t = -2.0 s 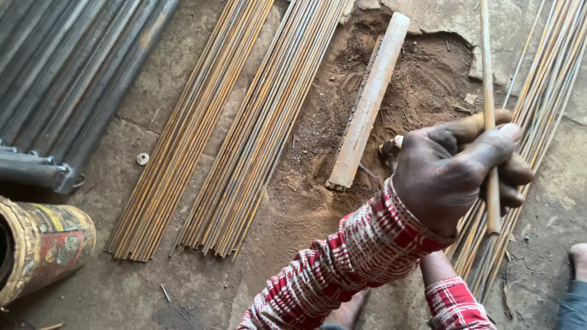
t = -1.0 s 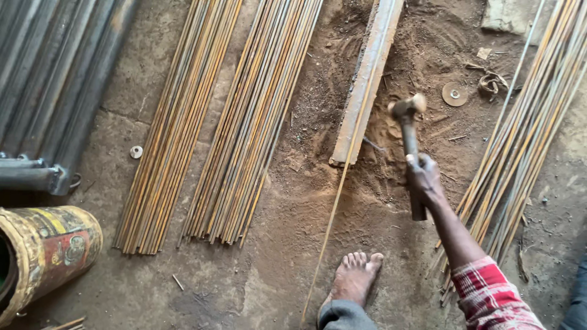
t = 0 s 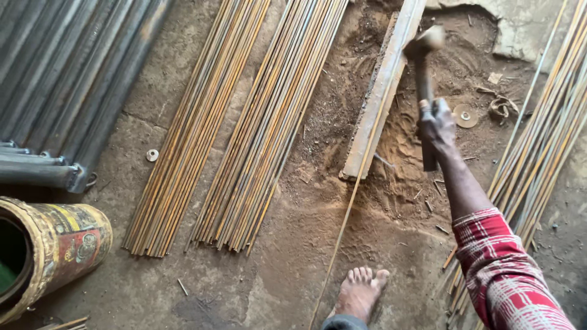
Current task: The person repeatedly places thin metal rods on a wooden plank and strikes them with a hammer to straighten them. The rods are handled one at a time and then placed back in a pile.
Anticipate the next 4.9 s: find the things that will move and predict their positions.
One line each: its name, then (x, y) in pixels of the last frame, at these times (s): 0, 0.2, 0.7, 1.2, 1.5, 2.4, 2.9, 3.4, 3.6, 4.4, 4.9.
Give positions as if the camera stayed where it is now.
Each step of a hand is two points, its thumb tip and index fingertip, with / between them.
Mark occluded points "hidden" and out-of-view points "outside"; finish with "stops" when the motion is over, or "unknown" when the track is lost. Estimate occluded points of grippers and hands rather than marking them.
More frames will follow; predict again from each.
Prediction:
thin rusty metal rod: (363, 163) (365, 158) (376, 112) (581, 37) (475, 48) (370, 120) (379, 102) (473, 56) (581, 29) (388, 101) (379, 93)
ball-peen hammer: (425, 94) (430, 85) (422, 153) (418, 120) (415, 121) (443, 112) (414, 177) (415, 147) (406, 142) (415, 179) (429, 163)
left hand: (369, 282)/(380, 271) (368, 281)/(379, 271) (376, 256)/(377, 249) outside (478, 149)/(469, 138) (325, 248)/(323, 229) (342, 211)/(343, 200) (460, 189)/(475, 164) (569, 120)/(580, 119) (356, 206)/(364, 200) (351, 181)/(357, 182)
right hand: (426, 101)/(427, 111) (426, 99)/(425, 107) (417, 159)/(425, 165) (410, 147)/(417, 152) (409, 160)/(416, 165) (437, 130)/(432, 131) (413, 187)/(418, 191) (411, 188)/(420, 186) (406, 178)/(413, 179) (412, 188)/(419, 194) (428, 181)/(425, 183)

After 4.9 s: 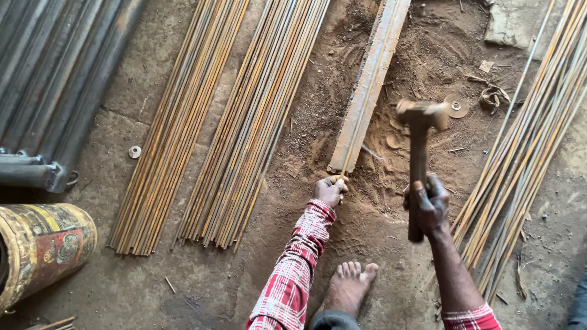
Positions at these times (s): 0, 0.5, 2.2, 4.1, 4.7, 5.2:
thin rusty metal rod: (369, 92) (373, 89) (440, 73) (459, 61) (456, 64) (367, 115)
ball-peen hammer: (418, 163) (408, 131) (414, 144) (415, 144) (413, 142) (416, 153)
left hand: (342, 181)/(347, 182) (343, 186)/(348, 187) (410, 223)/(419, 208) (458, 192)/(463, 176) (434, 184)/(449, 175) (330, 235)/(329, 253)
right hand: (418, 181)/(415, 183) (410, 147)/(410, 152) (409, 156)/(419, 160) (416, 159)/(423, 163) (411, 161)/(418, 164) (417, 162)/(415, 166)

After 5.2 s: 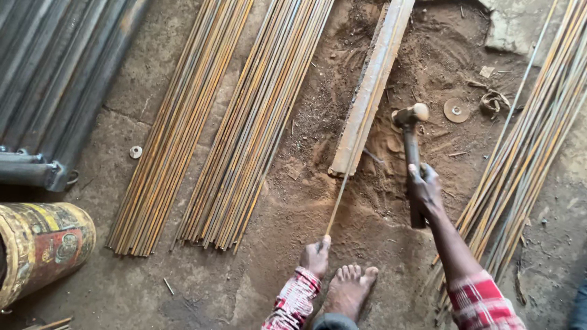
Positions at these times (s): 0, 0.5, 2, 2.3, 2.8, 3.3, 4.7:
thin rusty metal rod: (363, 119) (366, 121) (394, 97) (354, 146) (355, 151) (358, 147) (349, 169)
ball-peen hammer: (412, 156) (401, 132) (407, 161) (408, 160) (413, 123) (406, 113) (410, 158)
left hand: (327, 237)/(327, 256) (327, 238)/(327, 256) (366, 233)/(374, 238) (311, 293)/(317, 298) (313, 291)/(314, 298) (315, 290)/(316, 296) (366, 279)/(373, 269)
right hand: (413, 165)/(411, 169) (406, 146)/(408, 149) (405, 167)/(413, 171) (408, 167)/(407, 171) (413, 140)/(413, 141) (411, 129)/(411, 129) (407, 164)/(414, 169)

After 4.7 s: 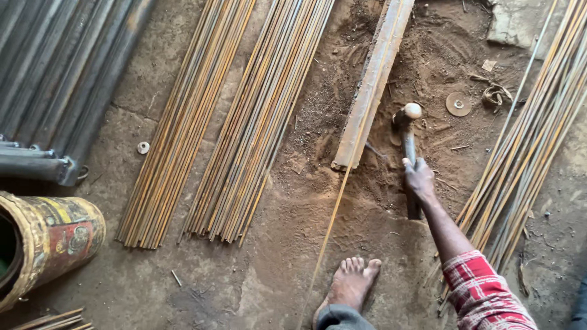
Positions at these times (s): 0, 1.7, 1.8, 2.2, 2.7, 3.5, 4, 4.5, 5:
thin rusty metal rod: (349, 165) (538, 46) (559, 42) (586, 35) (412, 78) (381, 81) (378, 86) (509, 61) (412, 91)
ball-peen hammer: (410, 154) (403, 124) (404, 121) (407, 119) (408, 159) (395, 153) (400, 185) (420, 269) (409, 213)
left hand: (366, 273)/(373, 263) (505, 130)/(544, 67) (525, 121)/(572, 41) (547, 105)/outside (384, 203)/(394, 194) (349, 178)/(351, 183) (349, 179)/(350, 182) (492, 150)/(514, 145) (373, 232)/(385, 230)
right hand: (407, 159)/(414, 165) (413, 163)/(419, 168) (414, 164)/(420, 169) (411, 166)/(416, 171) (407, 167)/(412, 171) (403, 169)/(406, 169) (404, 199)/(407, 199) (408, 224)/(413, 224) (405, 222)/(413, 227)

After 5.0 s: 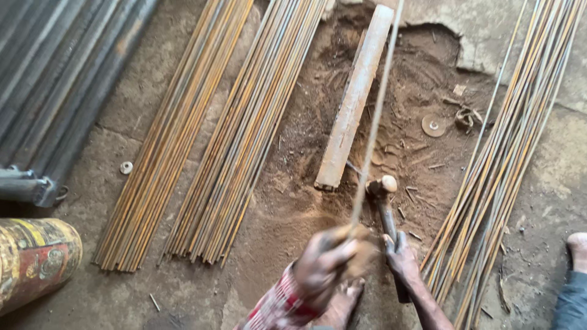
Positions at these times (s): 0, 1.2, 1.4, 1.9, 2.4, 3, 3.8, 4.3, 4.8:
thin rusty metal rod: (377, 115) (343, 153) (345, 146) (459, 87) (371, 123) (331, 193) (339, 177) (442, 91) (375, 113)
ball-peen hammer: (389, 229) (378, 129) (394, 153) (391, 147) (394, 180) (401, 155) (395, 141) (388, 159) (394, 180)
left hand: (348, 247)/(360, 245) (304, 297)/(305, 300) (312, 280)/(312, 282) (467, 154)/(476, 140) (351, 258)/(356, 256) (342, 297)/(360, 283) (351, 295)/(363, 282) (446, 182)/(450, 159) (353, 241)/(364, 224)
right hand: (386, 238)/(394, 243) (380, 146)/(383, 146) (391, 165)/(396, 163) (391, 188)/(399, 192) (390, 190)/(399, 192) (400, 170)/(399, 173) (395, 150)/(394, 158) (392, 183)/(400, 188) (395, 186)/(397, 192)

